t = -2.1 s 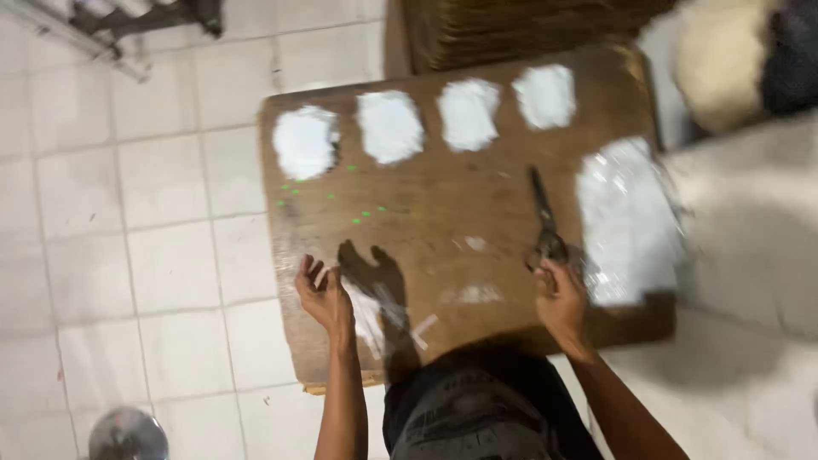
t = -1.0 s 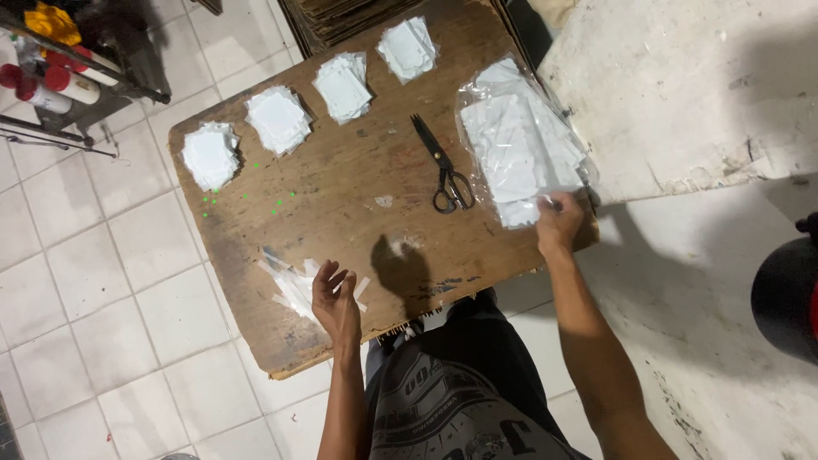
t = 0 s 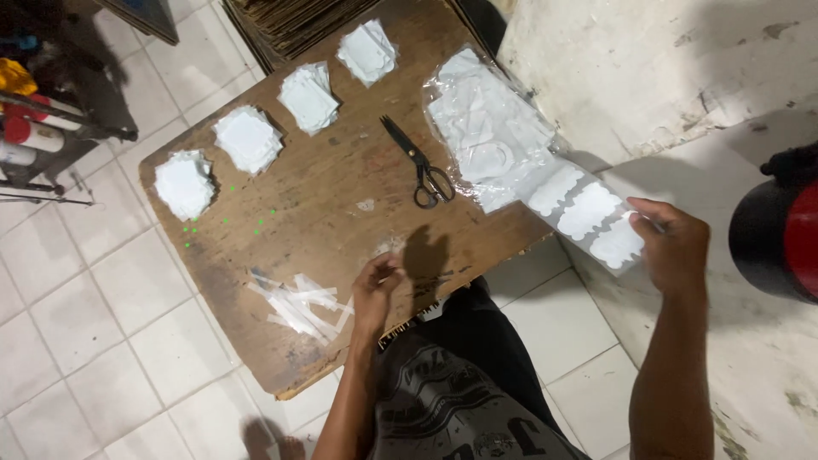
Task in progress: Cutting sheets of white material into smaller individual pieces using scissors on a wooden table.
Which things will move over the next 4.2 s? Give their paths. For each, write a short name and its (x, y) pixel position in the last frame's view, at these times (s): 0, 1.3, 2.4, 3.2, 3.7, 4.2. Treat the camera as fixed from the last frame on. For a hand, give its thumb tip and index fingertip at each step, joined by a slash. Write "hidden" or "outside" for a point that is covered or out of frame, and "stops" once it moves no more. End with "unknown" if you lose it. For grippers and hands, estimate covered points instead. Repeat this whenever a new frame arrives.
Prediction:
black scissors: (419, 164) (425, 159) (391, 233) (393, 233) (384, 214) (396, 170)
clear strip of scalloped white labels: (582, 213) (350, 213) (345, 214) (342, 214) (341, 218) (346, 210)
left hand: (402, 273)/(396, 256) (375, 209)/(353, 209) (372, 209)/(356, 208) (370, 209)/(353, 208) (367, 215)/(352, 214) (373, 207)/(358, 203)
right hand: (634, 219)/(630, 199) (430, 198)/(436, 156) (398, 246)/(401, 242) (399, 251)/(403, 241) (387, 228)/(392, 220) (387, 201)/(402, 164)

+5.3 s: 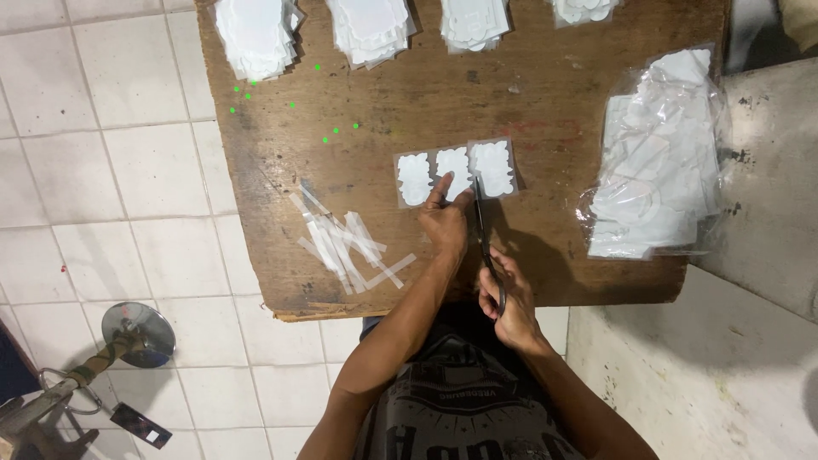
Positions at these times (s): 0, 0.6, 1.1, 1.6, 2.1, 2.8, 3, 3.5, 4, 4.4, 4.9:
black scissors: (484, 243) (486, 214) (530, 161) (496, 267) (486, 244) (503, 188) (570, 168) stops
clear strip of scalloped white labels: (437, 175) (440, 182) (466, 177) (455, 170) (454, 173) (448, 186) (435, 192) (405, 209) (404, 193) (426, 181) (382, 155)
bunch of scalloped white labels: (493, 167) (493, 167) (493, 167) (493, 167) (493, 167) (493, 167) (493, 167) (487, 173) (484, 177) (443, 184) (405, 153)
left hand: (470, 190)/(448, 174) (475, 198)/(450, 178) (490, 192)/(474, 174) (470, 187)/(451, 169) (476, 192)/(454, 174) (465, 208)/(443, 186) (447, 211)/(428, 189) (422, 226)/(403, 205) (420, 209)/(408, 185) (430, 185)/(427, 178) (379, 161)/(376, 161)
right hand: (484, 267)/(488, 250) (484, 245)/(491, 224) (493, 197)/(536, 163) (508, 294)/(503, 273) (488, 269)/(489, 251) (498, 211)/(509, 189) (539, 199)/(572, 176) (484, 184)/(492, 139) (481, 183)/(484, 149) (435, 208)/(458, 130) (429, 148)/(434, 137)

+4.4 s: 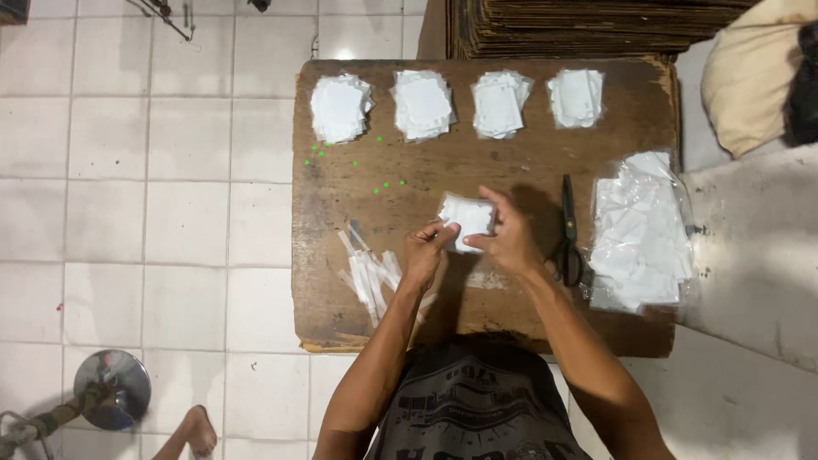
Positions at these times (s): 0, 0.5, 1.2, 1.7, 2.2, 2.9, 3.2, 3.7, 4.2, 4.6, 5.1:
clear strip of scalloped white labels: (458, 221) (421, 202) (375, 194) (382, 185) (419, 174) (581, 96) stops
bunch of scalloped white labels: (473, 222) (441, 199) hidden hidden hidden hidden hidden hidden hidden hidden hidden
left hand: (459, 226)/(456, 222) (417, 207)/(413, 209) (374, 202)/(373, 208) (388, 193)/(386, 195) (428, 186)/(421, 176) (458, 190)/(446, 171) (429, 220)/(422, 204) (459, 273)/(456, 255) (462, 293)/(460, 277) (452, 298)/(450, 282) (455, 299)/(453, 283)
right hand: (462, 244)/(484, 187) (459, 200)/(463, 192) (373, 161)/(380, 155) (429, 121)/(443, 106) (505, 101)/(509, 95) (585, 106)/(596, 99) (553, 218)/(556, 216) (641, 291)/(661, 289) (637, 262)/(653, 262) (621, 269)/(634, 270) (622, 261)/(632, 266)

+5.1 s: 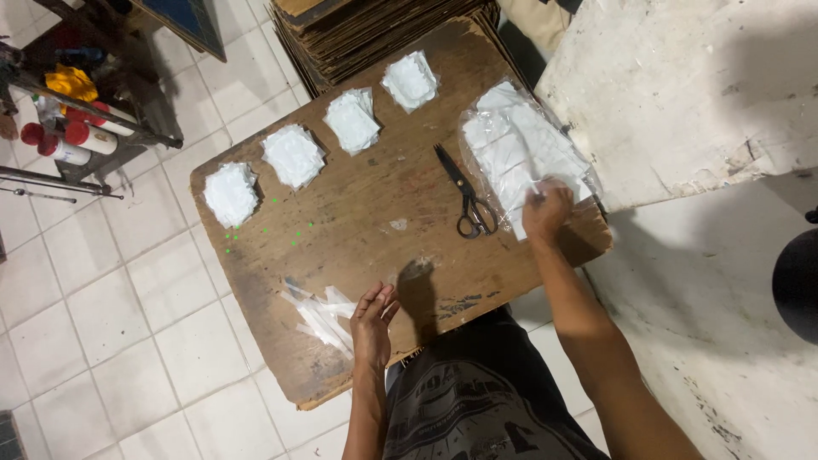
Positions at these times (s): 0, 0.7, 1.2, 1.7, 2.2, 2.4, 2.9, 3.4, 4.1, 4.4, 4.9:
black scissors: (465, 193) (465, 193) (465, 193) (477, 195) (458, 252) (438, 265) (413, 247) (416, 247) (418, 249) (415, 243) (406, 226)
clear strip of rectangular white labels: (543, 166) (395, 230) (385, 217) (374, 215) (373, 216) (371, 213) (372, 213) (373, 212) (370, 212) stops
left hand: (383, 297)/(381, 285) (391, 270)/(393, 261) (397, 229)/(380, 222) (388, 225)/(374, 220) (389, 223)/(376, 219) (387, 220)/(372, 218) stops
right hand: (527, 187)/(533, 186) (420, 228)/(429, 201) (425, 194)/(429, 178) (472, 232)/(483, 191) (457, 263)/(461, 251) (442, 272)/(442, 270) (413, 255)/(417, 253) (414, 257)/(420, 254) (416, 264)/(421, 254) (413, 257)/(419, 248) (404, 236)/(408, 230)

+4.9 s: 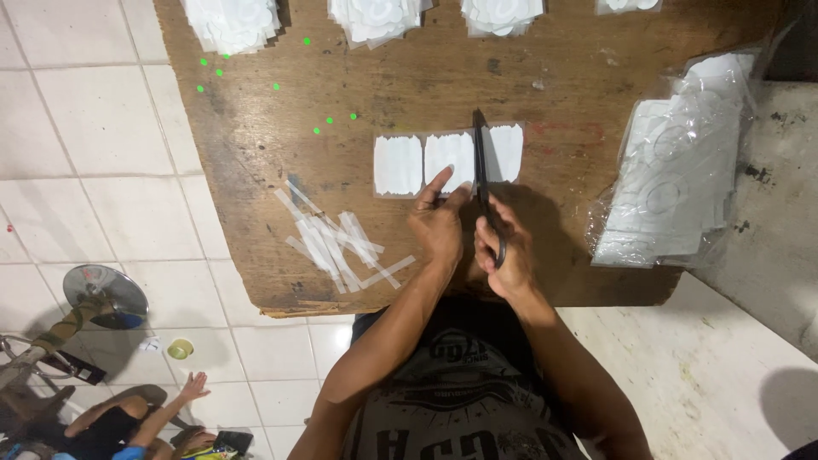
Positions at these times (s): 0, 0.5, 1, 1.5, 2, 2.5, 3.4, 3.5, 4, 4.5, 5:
black scissors: (483, 192) (536, 144) (488, 269) (482, 235) (480, 231) (481, 215) (592, 163) stops
clear strip of rectangular white labels: (445, 161) (464, 162) (443, 149) (445, 151) (444, 152) (446, 155) (407, 179) (397, 184) (389, 199) (420, 191) (367, 163)
bunch of rectangular white labels: hidden hidden hidden hidden hidden hidden (494, 153) (494, 153) (472, 154) (433, 184) (382, 155)
left hand: (469, 185)/(447, 166) (480, 187)/(462, 165) (462, 172)/(440, 152) (465, 179)/(446, 160) (467, 176)/(446, 157) (471, 180)/(451, 161) (424, 207)/(397, 182) (412, 209)/(383, 184) (402, 221)/(381, 200) (423, 197)/(417, 191) (372, 167)/(365, 165)
right hand: (481, 217)/(483, 199) (499, 181)/(546, 143) (499, 299)/(494, 274) (486, 262)/(486, 240) (480, 264)/(485, 236) (480, 246)/(484, 222) (556, 199)/(589, 174) (557, 201)/(588, 177) (468, 178)/(500, 146) (440, 207)/(461, 166) (410, 164)/(413, 155)

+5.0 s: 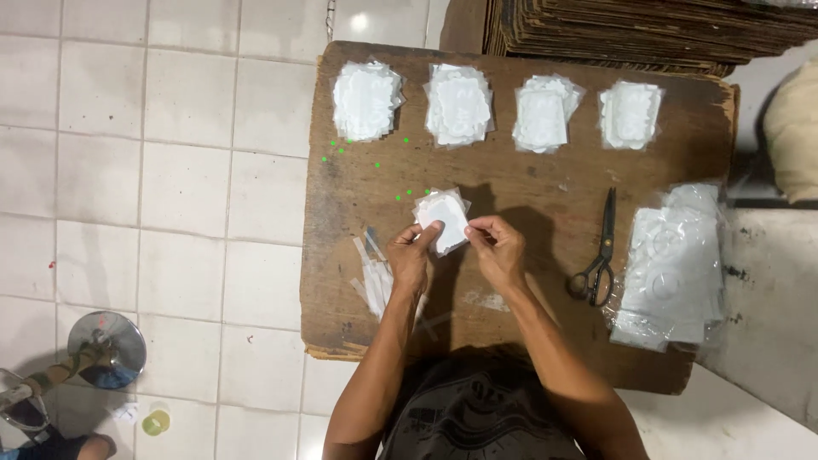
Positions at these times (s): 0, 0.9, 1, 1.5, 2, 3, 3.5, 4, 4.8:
clear strip of rectangular white labels: (438, 221) (471, 201) (475, 191) (457, 179) (441, 168) hidden hidden hidden hidden
bunch of rectangular white labels: (446, 220) (614, 127) stops
clear sheet with two white circles: hidden hidden hidden hidden hidden (664, 283) (677, 293) (655, 379) (488, 230)
left hand: (442, 224)/(436, 222) (473, 209)/(465, 204) (476, 205)/(467, 196) (463, 201)/(453, 181) (448, 197)/(435, 176) (459, 281)/(456, 263) (470, 318)/(465, 299) (580, 399)/(580, 377) (482, 274)/(473, 255)
right hand: (467, 229)/(470, 223) (495, 210)/(499, 197) (505, 201)/(504, 196) (478, 187)/(482, 179) (450, 172)/(453, 160) (657, 328)/(668, 324) (693, 346)/(693, 335) (641, 399)/(701, 409) (486, 260)/(494, 258)

